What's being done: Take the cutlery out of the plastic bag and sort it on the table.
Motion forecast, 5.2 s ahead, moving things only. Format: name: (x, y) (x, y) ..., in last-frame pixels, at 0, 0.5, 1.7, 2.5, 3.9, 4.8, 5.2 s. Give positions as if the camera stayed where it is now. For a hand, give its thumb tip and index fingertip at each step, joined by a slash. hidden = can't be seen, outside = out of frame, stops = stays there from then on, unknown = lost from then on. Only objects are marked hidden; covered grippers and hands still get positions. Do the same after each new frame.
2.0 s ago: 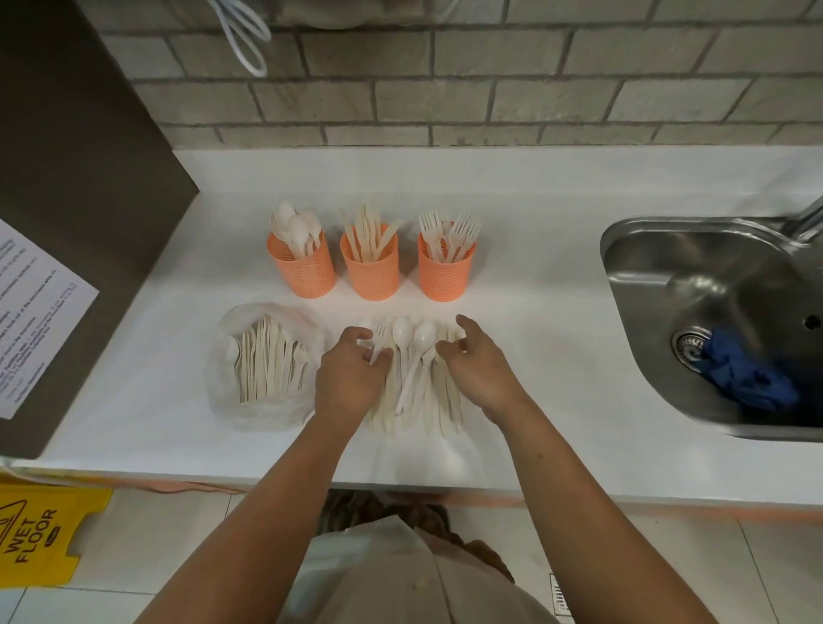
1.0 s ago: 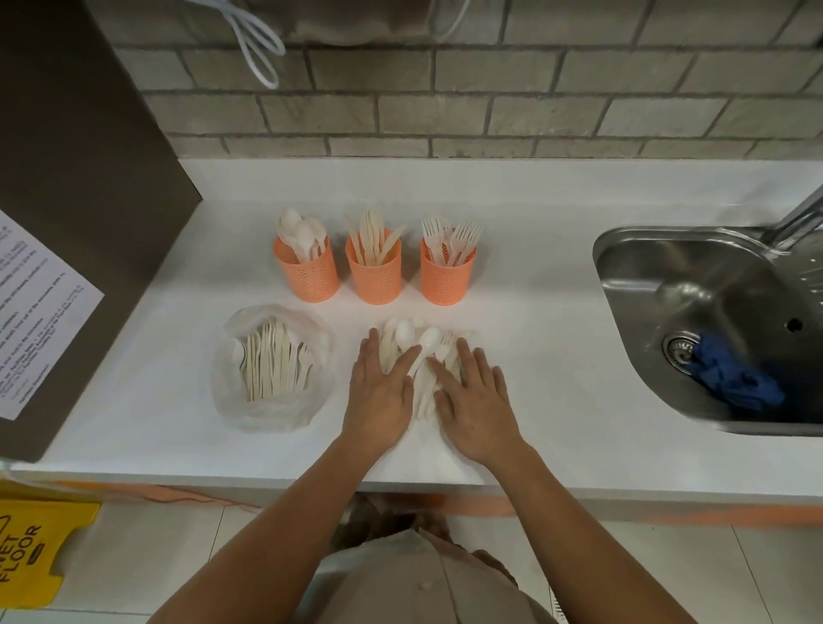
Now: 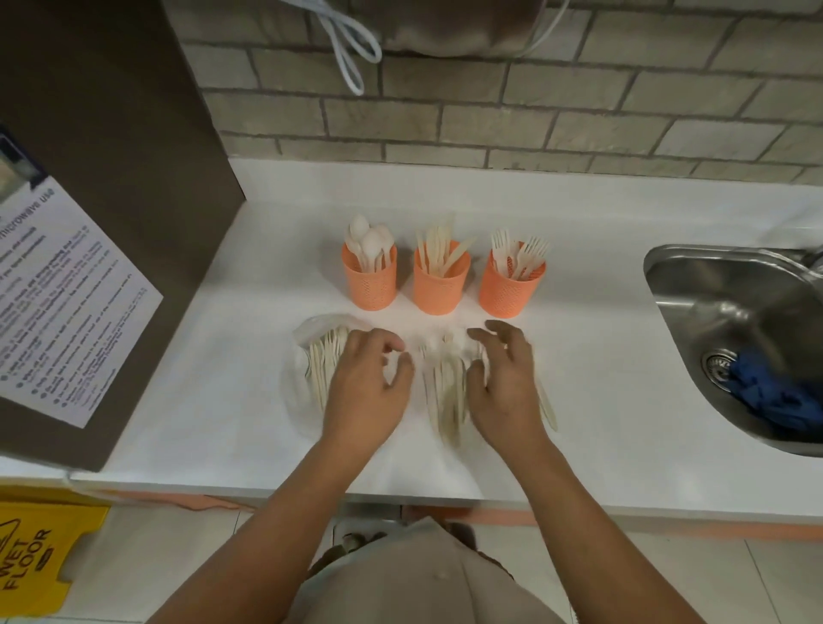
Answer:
large bunch of white cutlery: (328, 363) (340, 374) (345, 356) (341, 360) (440, 378) (453, 380) hidden
left hand: (405, 357)/(402, 350) (342, 380)/(297, 360) (334, 372)/(315, 356) (326, 344)/(322, 334) (427, 360)/(418, 342) (433, 369)/(419, 338) (449, 366)/(440, 347)
right hand: (482, 363)/(472, 334) (357, 378)/(376, 362) (343, 370)/(360, 342) (328, 361)/(325, 374) (442, 363)/(442, 364) (515, 377)/(513, 353) (512, 388)/(514, 374)

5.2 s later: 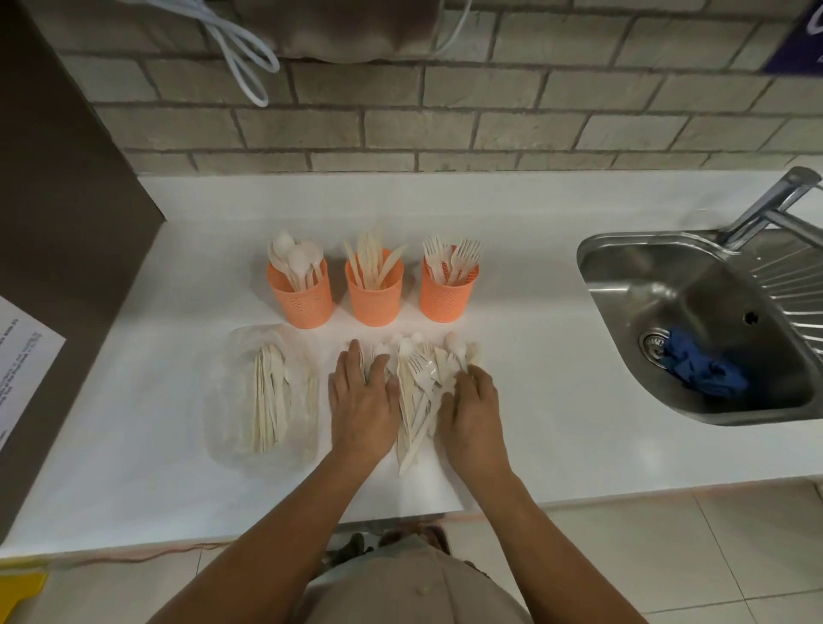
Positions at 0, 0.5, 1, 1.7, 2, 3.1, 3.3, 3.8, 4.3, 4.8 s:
left hand: (390, 379)/(381, 359) (434, 413)/(415, 419) (449, 398)/(435, 419) (430, 400)/(408, 375) (426, 395)/(388, 368) (399, 394)/(374, 370) (437, 403)/(421, 396) (443, 399)/(426, 399) (441, 360)/(424, 333) (443, 355)/(433, 341)
right hand: (455, 395)/(457, 379) (479, 387)/(472, 379) (483, 406)/(473, 400) (461, 408)/(466, 375) (465, 408)/(467, 367) (454, 394)/(455, 364) (450, 388)/(461, 363) (498, 379)/(493, 356) (512, 383)/(508, 370) (471, 352)/(474, 337)

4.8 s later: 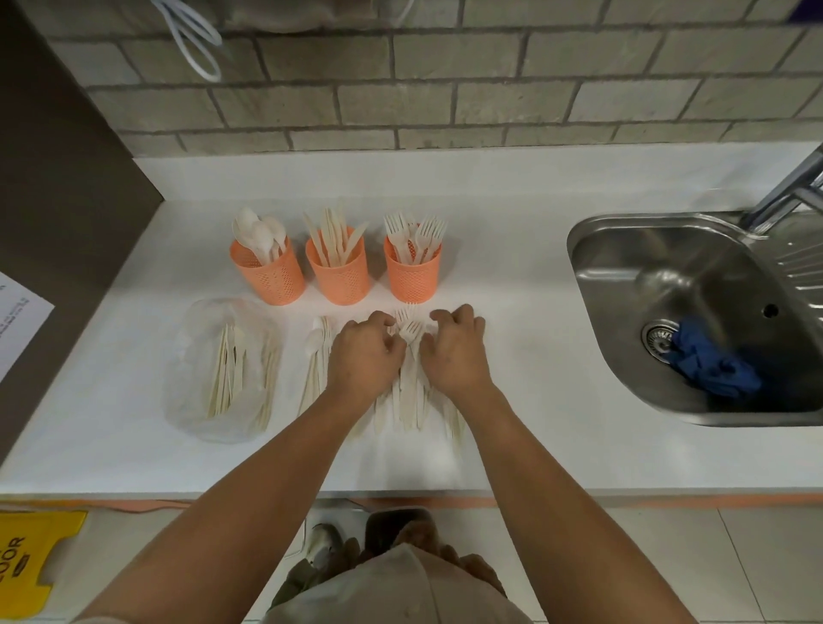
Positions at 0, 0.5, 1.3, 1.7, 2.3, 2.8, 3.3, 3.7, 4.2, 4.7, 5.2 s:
pile of white plastic cutlery: (396, 377) (390, 374) (398, 375) (381, 370) (384, 368) (378, 366) (375, 365) (375, 365) (376, 375) (370, 373) (362, 373)
left hand: (397, 334)/(390, 320) (395, 357)/(388, 355) (386, 347)/(367, 324) (346, 366)/(318, 339) (373, 394)/(353, 395) (360, 376)/(337, 343) (361, 382)/(346, 348) (360, 381)/(351, 350) (363, 401)/(353, 354) (362, 423)/(356, 361) (346, 440)/(346, 356)
right hand: (427, 334)/(436, 318) (407, 312)/(409, 315) (441, 351)/(454, 325) (419, 382)/(434, 345) (417, 385)/(434, 347) (397, 387)/(403, 352) (397, 391)/(408, 351) (389, 387)/(391, 353) (360, 330)/(357, 317) (368, 334)/(368, 323) (416, 391)/(441, 361)

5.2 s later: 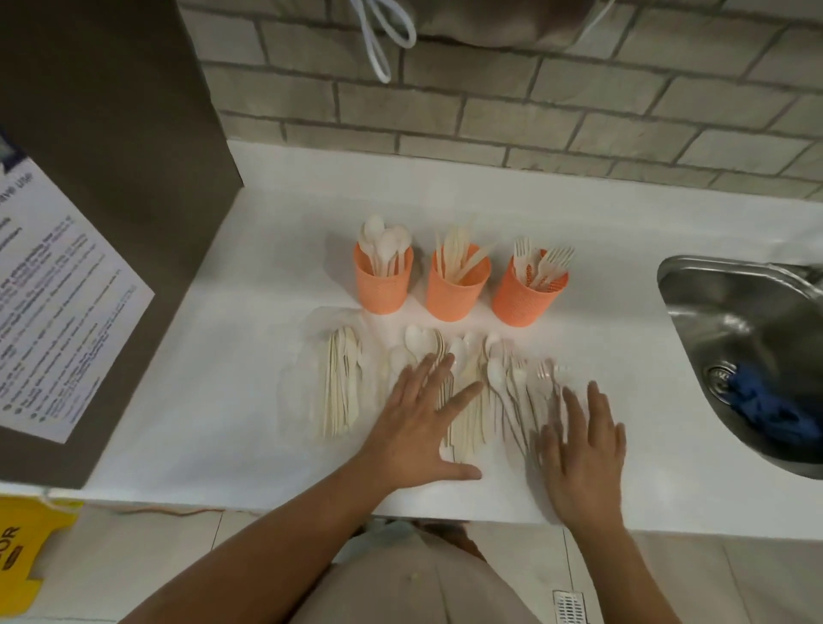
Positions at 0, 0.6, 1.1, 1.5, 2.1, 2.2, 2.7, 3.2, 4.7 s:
clear plastic bag: (333, 381) (333, 381) (333, 381) (333, 381) (333, 381) (333, 381) (333, 381) (330, 394) (311, 363)
handful of white cutlery: hidden hidden hidden (344, 370) (338, 381) (337, 381) (333, 374) (319, 365) (411, 355)
handful of white cutlery: hidden hidden hidden hidden (365, 377) (365, 376) (364, 376) (353, 383) (500, 369)
left hand: (479, 469)/(476, 380) (495, 458)/(482, 391) (494, 430)/(478, 374) (348, 384)/(323, 370) (353, 388)/(339, 386) (351, 385)/(338, 379) (335, 362)/(327, 361) (327, 360)/(323, 344) (426, 333)/(425, 349)
right hand: (554, 424)/(569, 393) (534, 410)/(551, 380) (513, 399)/(529, 372) (367, 401)/(347, 402) (359, 385)/(388, 366) (363, 387)/(383, 369) (364, 374)/(370, 389) (352, 391)/(365, 403) (484, 358)/(484, 385)

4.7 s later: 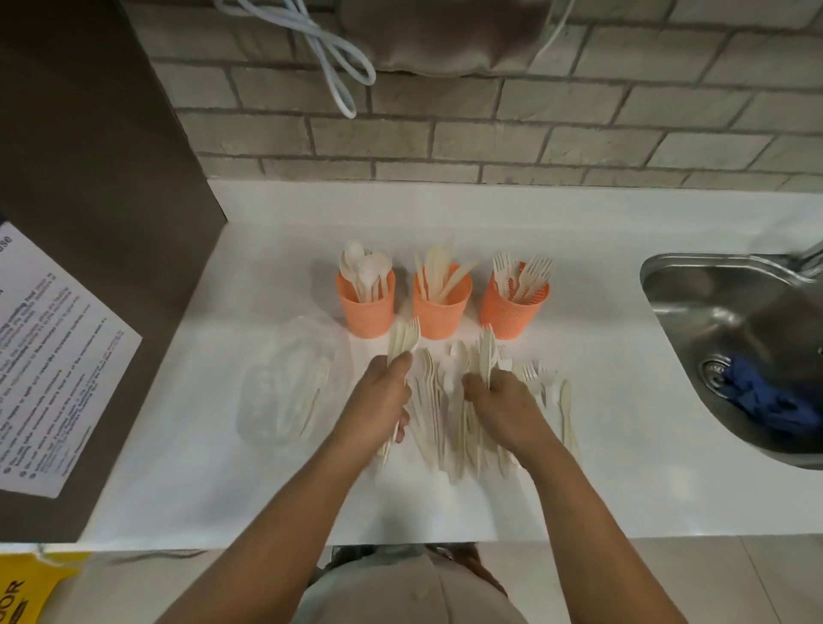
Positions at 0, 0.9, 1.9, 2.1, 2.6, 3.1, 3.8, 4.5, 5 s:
handful of white cutlery: (397, 380) (409, 399) hidden hidden hidden hidden hidden hidden hidden
small bunch of white forks: (312, 396) (312, 396) (312, 396) (312, 396) (312, 396) (315, 392) (319, 387) (290, 396) (289, 395)
left hand: (409, 357)/(410, 372) (415, 384)/(404, 359) (463, 422)/(455, 382) (465, 414)/(448, 371) (460, 421)/(437, 374) (308, 396)/(309, 379) (332, 402)/(304, 390) (295, 412)/(290, 419) (295, 414)/(290, 408)
right hand: (469, 376)/(473, 403) (472, 380)/(479, 370) (476, 409)/(486, 371) (485, 406)/(495, 365) (504, 400)/(518, 364) (350, 407)/(334, 387) (340, 395)/(340, 380) (350, 367)/(341, 336) (327, 358)/(340, 337)

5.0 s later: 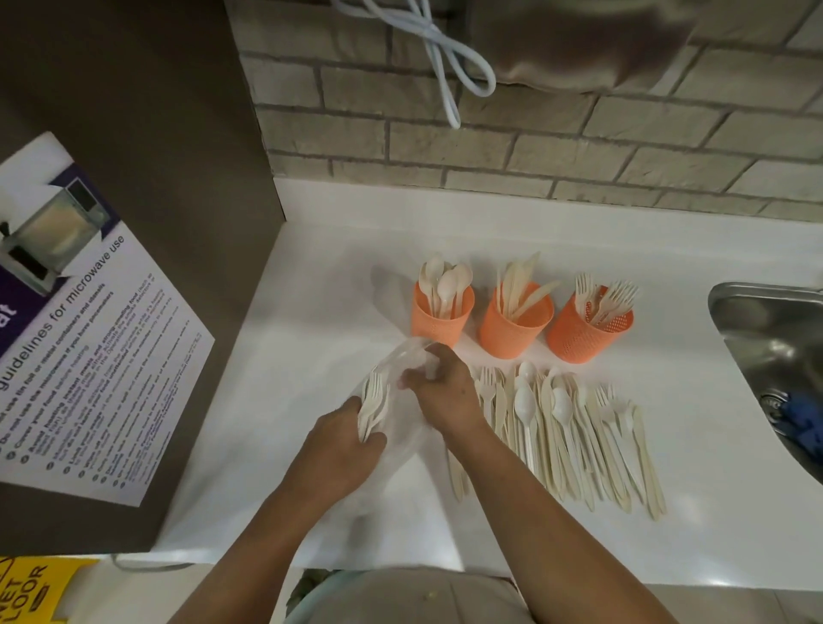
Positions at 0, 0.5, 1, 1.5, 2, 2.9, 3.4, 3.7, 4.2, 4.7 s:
clear plastic bag: (399, 418) (395, 406) (395, 421) (398, 435) (399, 438) (379, 425) stops
small bunch of white forks: (370, 412) (360, 404) (354, 414) (372, 422) (346, 411) (314, 398) (373, 344) (448, 376) (533, 405) (555, 409)
single white plastic utensil: hidden hidden hidden hidden (377, 420) (406, 418) (435, 357) (529, 396) (553, 427) hidden
left hand: (374, 432)/(368, 425) (362, 415)/(357, 417) (373, 407)/(368, 419) (390, 419)/(383, 433) (366, 401)/(369, 415) (328, 377)/(330, 389) (397, 329)/(399, 340) (467, 376)/(465, 385) (555, 414)/(540, 392) (552, 415)/(543, 385)
right hand: (407, 375)/(418, 353) (417, 371)/(436, 328) (416, 379)/(407, 379) (423, 394)/(408, 386) (407, 403)/(403, 413) (416, 387)/(428, 417) (451, 340)/(447, 346) (553, 353)/(540, 371) (560, 408)/(552, 416) (599, 423)/(602, 389)

